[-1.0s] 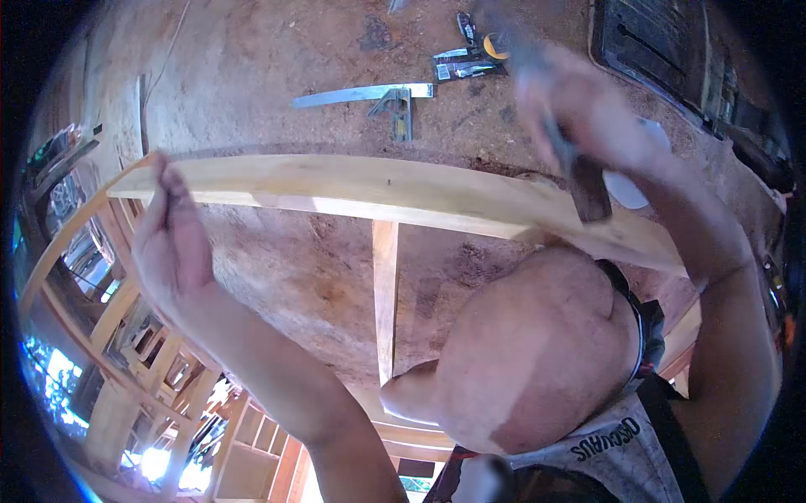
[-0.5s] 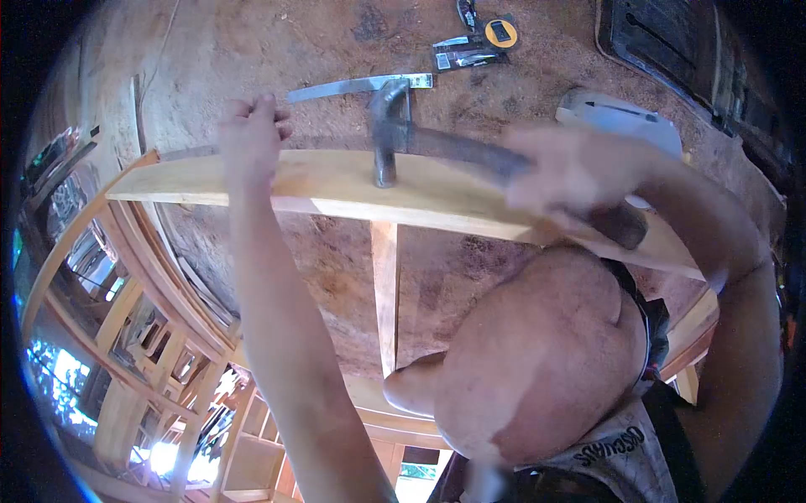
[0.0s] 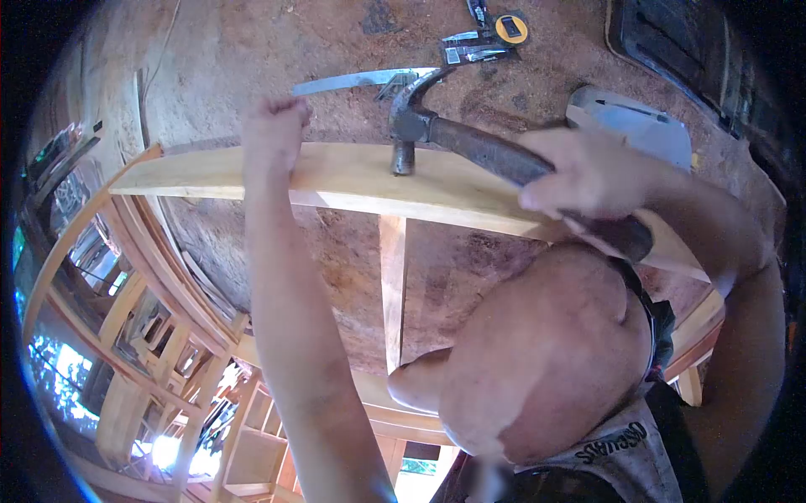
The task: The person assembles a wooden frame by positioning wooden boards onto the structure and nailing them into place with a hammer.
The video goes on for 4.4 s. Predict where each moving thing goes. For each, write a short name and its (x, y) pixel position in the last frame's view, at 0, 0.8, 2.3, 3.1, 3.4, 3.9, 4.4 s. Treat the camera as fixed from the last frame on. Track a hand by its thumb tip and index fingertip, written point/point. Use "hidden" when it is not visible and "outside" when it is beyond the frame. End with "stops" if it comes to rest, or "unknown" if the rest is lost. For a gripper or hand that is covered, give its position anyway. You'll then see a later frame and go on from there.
claw hammer with dark wooden handle: (504, 157) (511, 115) (603, 28) (595, 62) (488, 140) (494, 94) (519, 105)
thin metal nail: hidden (398, 140) (392, 159) (392, 159) hidden hidden hidden
left hand: (305, 107)/(300, 104) (400, 147)/(391, 149) (297, 153)/(293, 150) (417, 214)/(397, 192) (419, 213)/(402, 193) (416, 213)/(401, 190) (415, 206)/(388, 204)
right hand: (524, 164)/(528, 170) (526, 150)/(537, 150) (560, 7)/(570, 39) (554, 20)/(555, 43) (504, 171)/(507, 169) (512, 120)/(512, 118) (536, 165)/(526, 142)

